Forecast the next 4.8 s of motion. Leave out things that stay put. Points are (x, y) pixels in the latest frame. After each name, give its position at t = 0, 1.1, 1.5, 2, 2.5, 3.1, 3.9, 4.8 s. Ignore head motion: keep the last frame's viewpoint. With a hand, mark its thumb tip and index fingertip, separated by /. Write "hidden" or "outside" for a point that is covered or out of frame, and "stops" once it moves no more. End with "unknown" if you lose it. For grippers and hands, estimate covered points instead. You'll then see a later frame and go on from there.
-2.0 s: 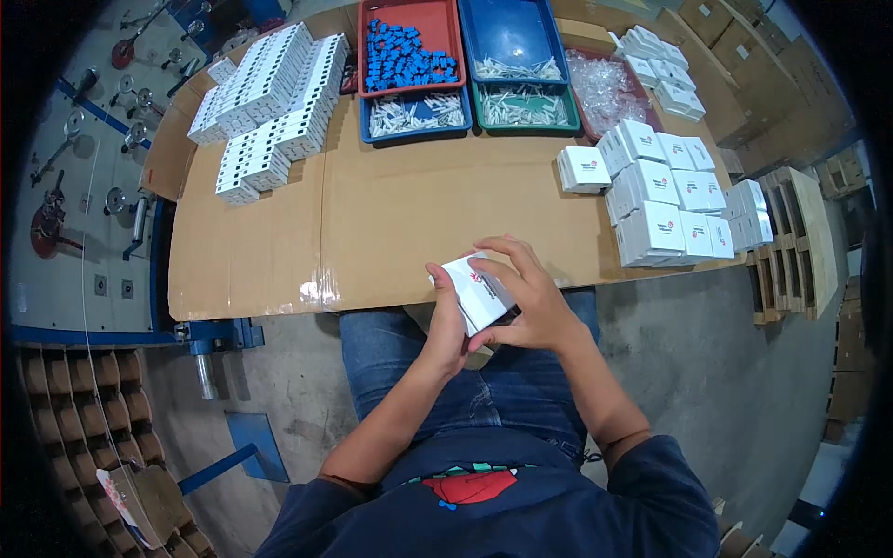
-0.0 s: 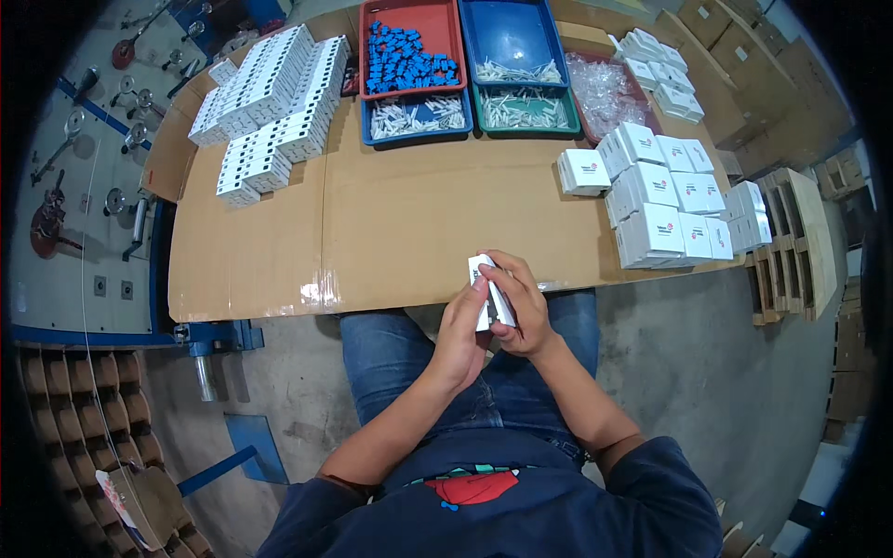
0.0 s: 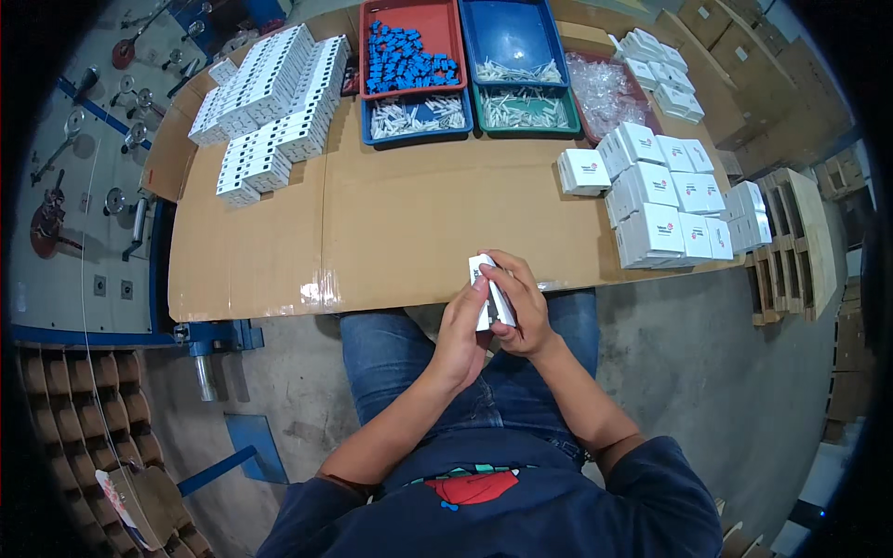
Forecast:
white square box base with inner fittings: (480, 292) (430, 244) (438, 233) stops
white square box lid: (500, 296) (508, 233) (506, 226) stops
left hand: (472, 279)/(499, 278) (450, 267)/(409, 220) (458, 256)/(419, 213) (484, 316)/(480, 300) (463, 372)/(470, 374) (459, 391)/(459, 392) (473, 339)/(463, 336) (708, 274)/(757, 215)
right hand: (488, 333)/(483, 266) (512, 260)/(523, 233) (509, 254)/(521, 233) (521, 247)/(532, 228) (578, 401)/(577, 398) (569, 431)/(568, 428) (565, 440)/(566, 437) (625, 121)/(620, 120)

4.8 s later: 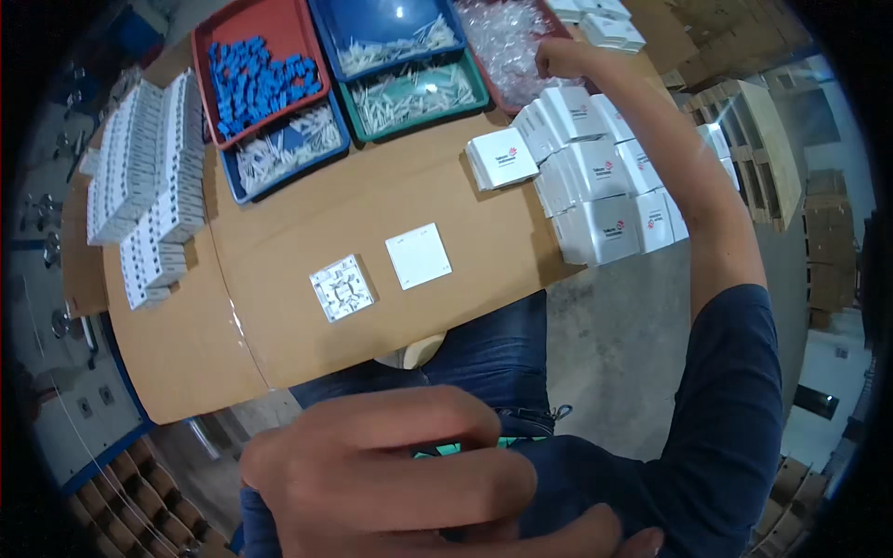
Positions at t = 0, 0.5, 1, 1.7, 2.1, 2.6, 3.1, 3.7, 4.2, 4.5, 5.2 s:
small clear plastic bag: hidden hidden (573, 46) (450, 268) (408, 308) (400, 300) (398, 301) (404, 328) (401, 337) (409, 341) (398, 333)
left hand: outside (580, 482)/(646, 423) (358, 416)/(347, 423) (443, 278)/(443, 254) (387, 301)/(393, 293) (408, 321)/(400, 311) (396, 314)/(391, 317) (418, 336)/(401, 310) (403, 332)/(407, 319) (390, 326)/(412, 326) (395, 337)/(404, 323)
right hand: (556, 70)/(549, 69) (541, 76)/(533, 64) (568, 50)/(560, 47) (470, 268)/(442, 226) (428, 294)/(419, 292) (414, 302)/(410, 303) (411, 308)/(409, 304) (421, 329)/(398, 322) (418, 352)/(401, 339) (425, 350)/(403, 339) (417, 312)/(392, 315)

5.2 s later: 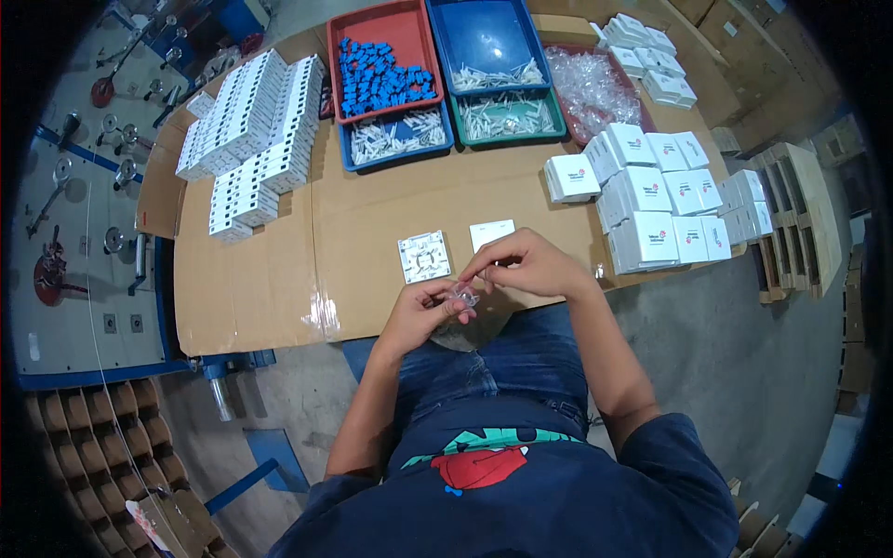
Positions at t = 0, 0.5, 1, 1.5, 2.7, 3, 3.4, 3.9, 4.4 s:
small clear plastic bag: (466, 294) (462, 313) (458, 306) (453, 274) (433, 283) (436, 288) (433, 289) (437, 286) (428, 274)
left hand: (461, 301)/(471, 293) (467, 321)/(469, 307) (469, 312)/(468, 296) (462, 283)/(457, 264) (447, 291)/(435, 264) (448, 297)/(437, 271) (447, 294)/(436, 268) (448, 293)/(438, 268) (443, 283)/(429, 256)
right hand: (488, 273)/(467, 271) (514, 85)/(510, 81) (497, 77)/(496, 79) (484, 129)/(488, 130) (436, 246)/(433, 243) (427, 151)/(430, 150) (434, 124)/(436, 125) (434, 122)/(438, 124) (439, 183)/(446, 178)

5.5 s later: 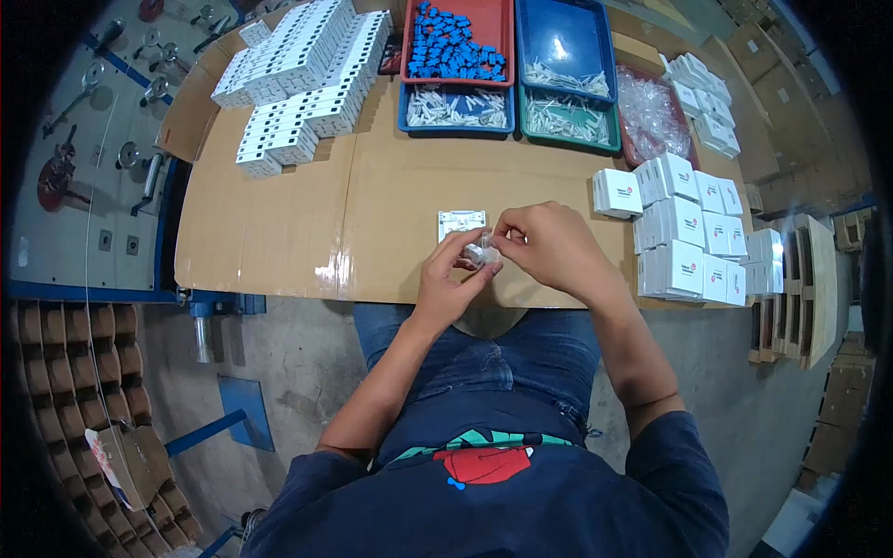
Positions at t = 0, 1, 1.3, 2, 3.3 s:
right hand: (500, 240)/(507, 235) (545, 126)/(543, 124) (546, 128)/(549, 125) (551, 125)/(556, 127) (543, 166)/(544, 164)

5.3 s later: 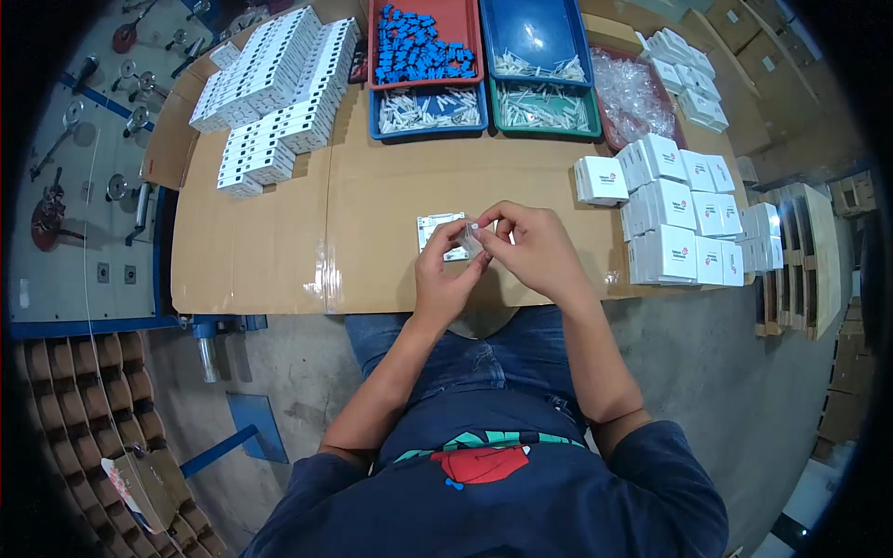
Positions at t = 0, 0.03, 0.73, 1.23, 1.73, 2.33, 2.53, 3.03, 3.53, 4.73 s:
small clear plastic bag: (472, 241) (471, 241) (467, 240) (464, 242) (455, 237) (474, 251) (478, 261) (508, 277) (524, 279) (534, 262)
left hand: (487, 254)/(472, 225) (487, 253)/(472, 225) (482, 251)/(466, 225) (478, 253)/(463, 227) (469, 247)/(453, 223) (489, 264)/(473, 230) (492, 273)/(482, 240) (511, 283)/(517, 250) (510, 262)/(527, 257) (526, 252)/(528, 243)
right hand: (480, 235)/(483, 227) (480, 235)/(483, 228) (477, 182)/(478, 179) (461, 113)/(456, 114) (461, 116)/(462, 110) (490, 241)/(492, 224) (495, 256)/(498, 243) (527, 278)/(515, 261) (544, 265)/(545, 255) (552, 256)/(546, 245)

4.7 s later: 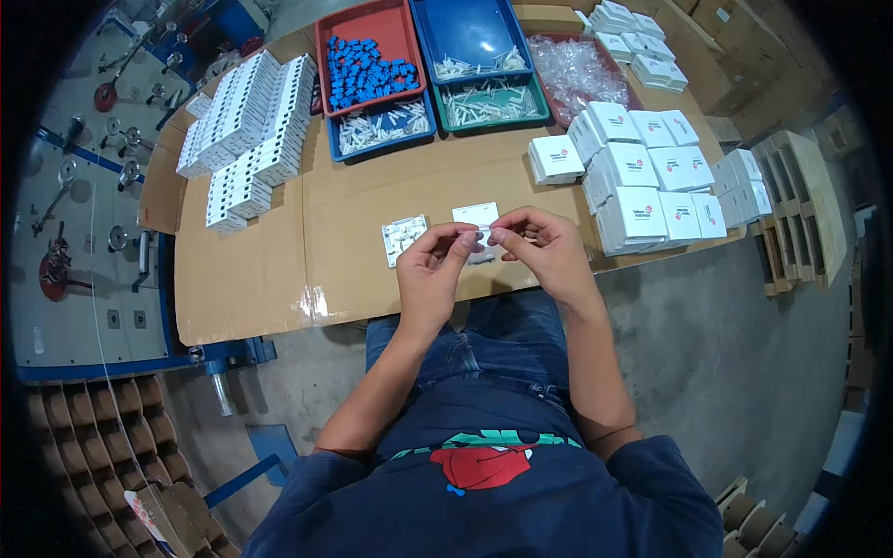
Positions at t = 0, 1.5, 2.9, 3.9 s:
small clear plastic bag: (481, 244) (456, 269) (415, 250) (422, 257)
left hand: (469, 236)/(473, 227) (444, 258)/(444, 249) (408, 255)/(400, 247) (420, 273)/(414, 260)
right hand: (497, 235)/(492, 226) (469, 255)/(460, 253) (423, 243)/(426, 237) (437, 262)/(441, 256)

